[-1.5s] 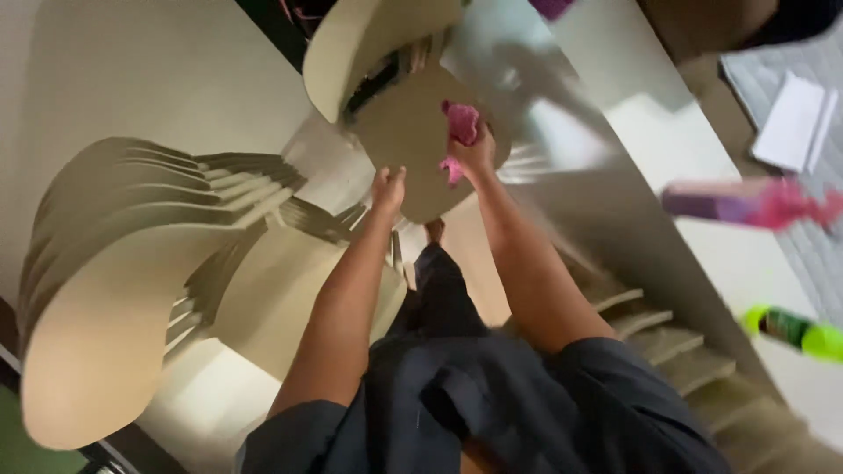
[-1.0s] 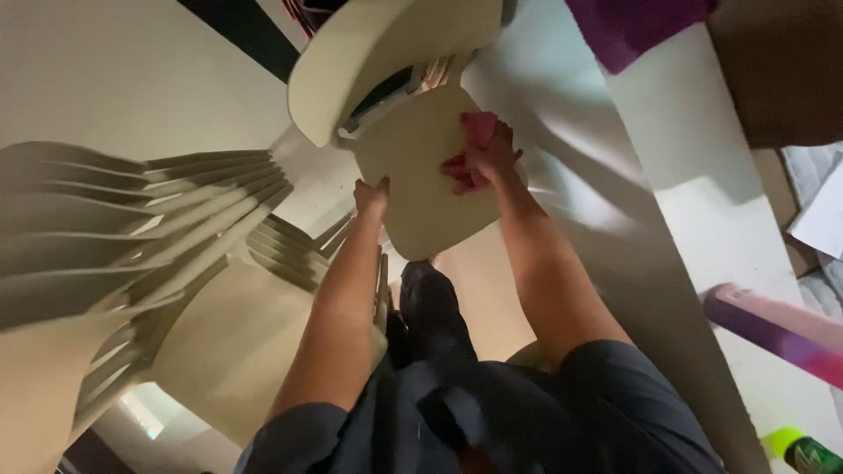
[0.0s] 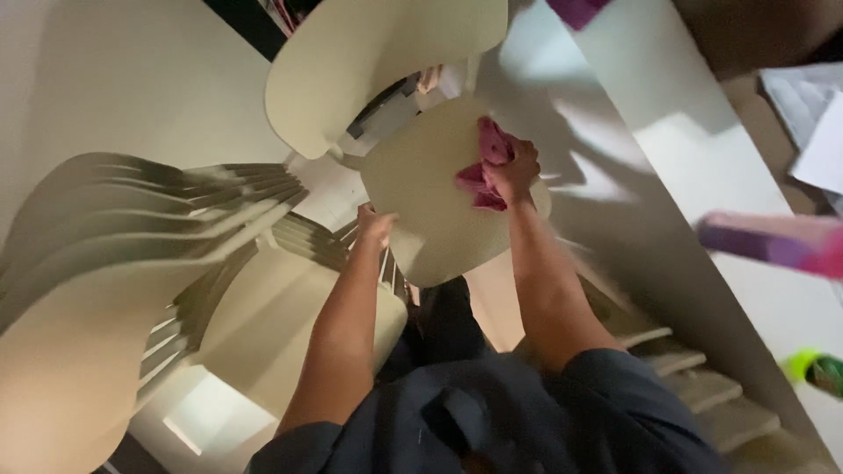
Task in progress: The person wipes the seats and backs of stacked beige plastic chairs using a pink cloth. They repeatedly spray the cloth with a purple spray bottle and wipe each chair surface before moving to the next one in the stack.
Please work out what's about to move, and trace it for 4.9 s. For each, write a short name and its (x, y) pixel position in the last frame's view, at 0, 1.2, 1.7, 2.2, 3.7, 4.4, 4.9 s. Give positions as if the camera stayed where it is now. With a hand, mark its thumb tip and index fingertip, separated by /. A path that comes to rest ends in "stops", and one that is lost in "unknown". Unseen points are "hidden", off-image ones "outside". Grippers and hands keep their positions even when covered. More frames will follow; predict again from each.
beige plastic chair: (421, 147) (512, 392) outside outside (270, 324) (265, 347) (265, 347)
pink cloth: (487, 165) (699, 380) outside outside (327, 318) (329, 380) (329, 380)
left hand: (398, 213)/(386, 203) (439, 454)/(400, 463) outside outside (268, 385)/(255, 383) (431, 357)/(434, 343) (733, 295)/(792, 271)
right hand: (483, 159)/(501, 136) (708, 388)/(736, 354) outside outside (331, 328)/(336, 292) (444, 324)/(466, 306) (769, 248)/outside

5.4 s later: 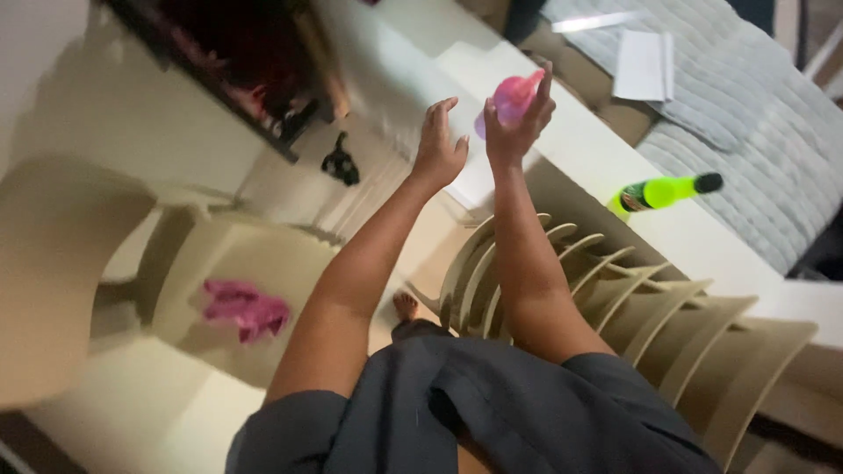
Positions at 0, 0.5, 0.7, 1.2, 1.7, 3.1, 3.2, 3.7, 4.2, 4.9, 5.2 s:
pink cloth: (246, 309) (246, 309) (246, 309) (246, 309) (246, 309) (215, 364) (200, 379) (218, 378) (254, 312) (247, 323) (247, 323)
purple spray bottle with pink nozzle: (508, 104) (271, 251) (208, 342) (146, 383) (140, 340) (276, 361) (277, 374) (323, 380) (351, 336) (486, 154) (594, 126)
left hand: (464, 138)/(453, 100) (272, 284)/(247, 264) (202, 351)/(166, 344) (129, 408)/(73, 404) (132, 375)/(85, 368) (223, 396)/(198, 392) (211, 408)/(186, 410) (227, 411)/(203, 409) (269, 339)/(233, 329) (471, 174)/(455, 135) (551, 156)/(556, 111)
right hand: (490, 106)/(545, 73) (260, 273)/(253, 222) (179, 339)/(154, 310) (95, 378)/(83, 361) (90, 317)/(84, 297) (239, 344)/(241, 331) (237, 359)/(241, 348) (288, 362)/(293, 349) (317, 307)/(322, 291) (472, 134)/(507, 112) (574, 107)/(618, 99)

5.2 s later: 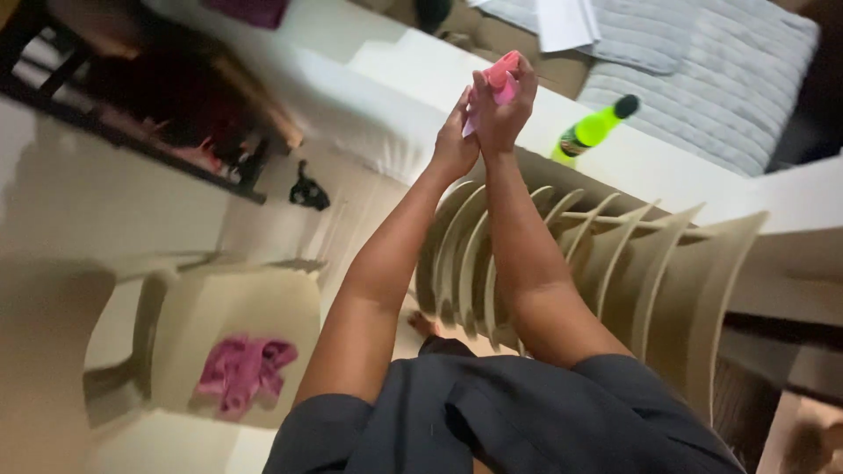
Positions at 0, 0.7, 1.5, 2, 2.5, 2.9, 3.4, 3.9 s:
pink cloth: (245, 373) (245, 373) (245, 373) (233, 372) (46, 401) (33, 366) (24, 331) (60, 306)
purple spray bottle with pink nozzle: (491, 90) (556, 81) (464, 167) (464, 167) (464, 167) hidden hidden hidden
left hand: (477, 129)/(467, 85) (504, 132)/(508, 80) (276, 350)/(253, 329) (70, 473)/(48, 466) outside outside outside outside
right hand: (477, 76)/(513, 57) (521, 79)/(592, 74) (241, 333)/(222, 323) (232, 369)/(211, 352) (64, 428)/(8, 399) (47, 386)/(17, 359) (38, 339)/(28, 306) (58, 329)/(62, 293)

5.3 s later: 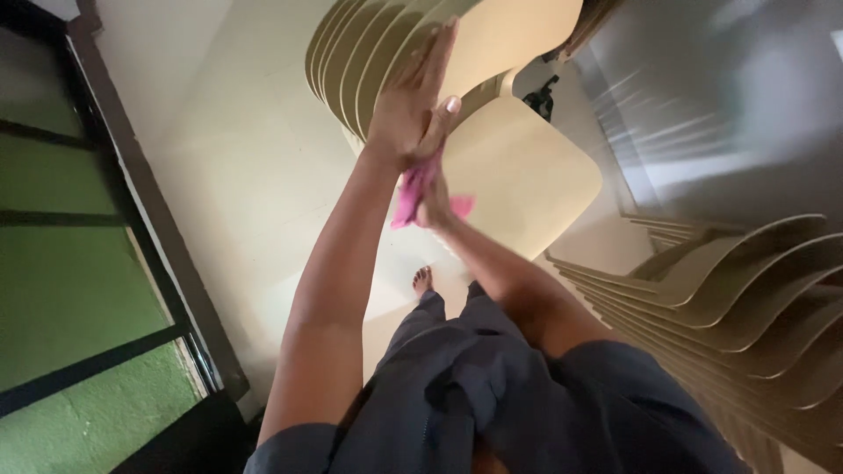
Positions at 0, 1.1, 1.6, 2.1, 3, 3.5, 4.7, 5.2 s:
pink cloth: (424, 195) (452, 134) (482, 99) (481, 98) (507, 45) (537, 23) (518, 155) (519, 158)
left hand: (455, 95)/(443, 25) (457, 102)/(449, 30) (462, 102)/(446, 29) (455, 99)/(439, 28) (465, 105)/(431, 24) (493, 73)/outside (474, 205)/(449, 177) (473, 216)/(451, 184)
right hand: (452, 135)/(423, 132) (462, 86)/(445, 72) (480, 87)/(458, 75) (493, 85)/(467, 66) (502, 32)/(514, 5) (509, 27)/(500, 12) (475, 167)/(467, 149) (481, 177)/(474, 154)

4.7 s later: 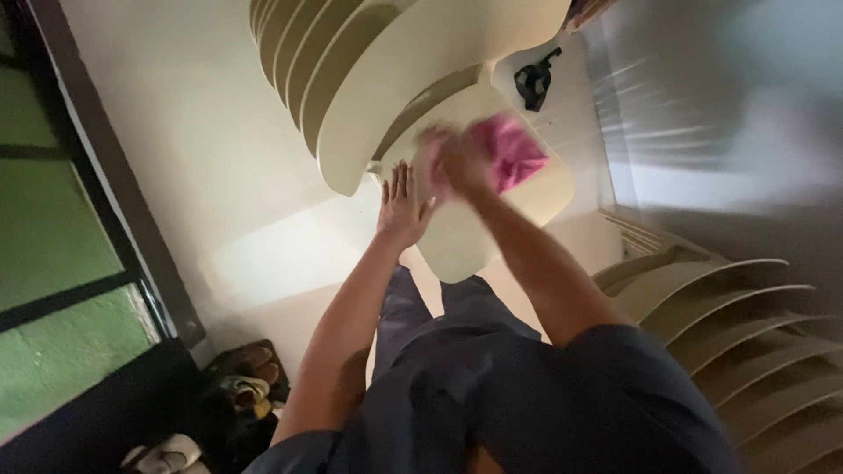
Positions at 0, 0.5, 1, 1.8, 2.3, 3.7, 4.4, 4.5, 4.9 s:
pink cloth: (490, 153) (491, 157) (514, 122) (449, 171) (442, 171) (480, 161) (515, 172) (486, 178) (503, 231)
left hand: (434, 202)/(411, 168) (434, 211)/(415, 172) (435, 209)/(414, 170) (403, 205)/(372, 188) (397, 215)/(371, 200) (409, 220)/(383, 204) (390, 235)/(373, 217) (390, 237)/(373, 218) (420, 239)/(399, 209)
right hand: (442, 158)/(437, 136) (449, 169)/(443, 143) (469, 132)/(474, 111) (403, 197)/(397, 194) (395, 192)/(389, 162) (442, 201)/(436, 173) (457, 180)/(456, 170) (426, 185)/(436, 161) (474, 232)/(479, 206)

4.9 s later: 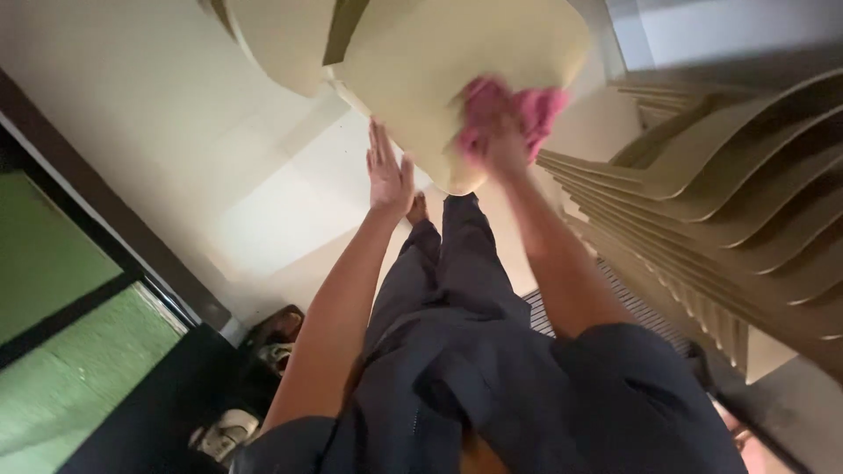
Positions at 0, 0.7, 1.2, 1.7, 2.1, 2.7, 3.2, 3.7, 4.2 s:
pink cloth: (507, 118) (545, 91) (509, 108) (513, 113) (522, 66) (484, 50) (452, 70) (473, 132) (451, 132)
left hand: (410, 151)/(377, 121) (444, 137)/(419, 97) (469, 124)/(446, 84) (495, 110)/(464, 75) (495, 106)/(460, 77) (470, 110)/(428, 92) (457, 135)/(417, 119) (444, 148)/(401, 134) (456, 157)/(413, 140)
right hand: (472, 130)/(472, 94) (533, 91)/(556, 55) (500, 113)/(516, 74) (496, 139)/(497, 98) (515, 40)/outside (449, 30)/outside (427, 54)/(404, 13) (448, 127)/(429, 105) (424, 159)/(396, 126)

